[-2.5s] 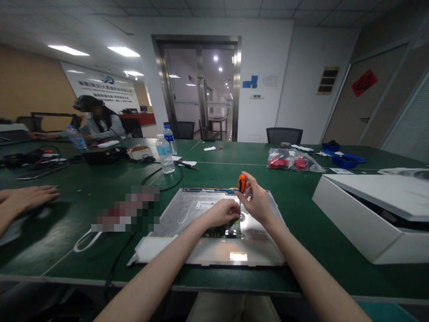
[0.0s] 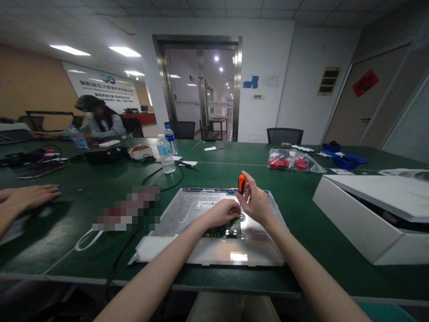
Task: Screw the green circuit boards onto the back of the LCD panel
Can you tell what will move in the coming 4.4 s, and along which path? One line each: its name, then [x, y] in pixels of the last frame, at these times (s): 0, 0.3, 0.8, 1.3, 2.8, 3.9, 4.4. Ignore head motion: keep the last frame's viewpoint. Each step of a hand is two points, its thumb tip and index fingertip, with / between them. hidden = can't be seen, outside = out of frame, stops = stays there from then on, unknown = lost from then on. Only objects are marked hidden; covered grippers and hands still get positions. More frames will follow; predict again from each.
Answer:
left hand: [236, 217]/[239, 217] [235, 216]/[239, 217] [235, 216]/[239, 217] [236, 216]/[239, 218] [236, 216]/[239, 217] [212, 206]/[216, 208] [237, 224]/[241, 230]

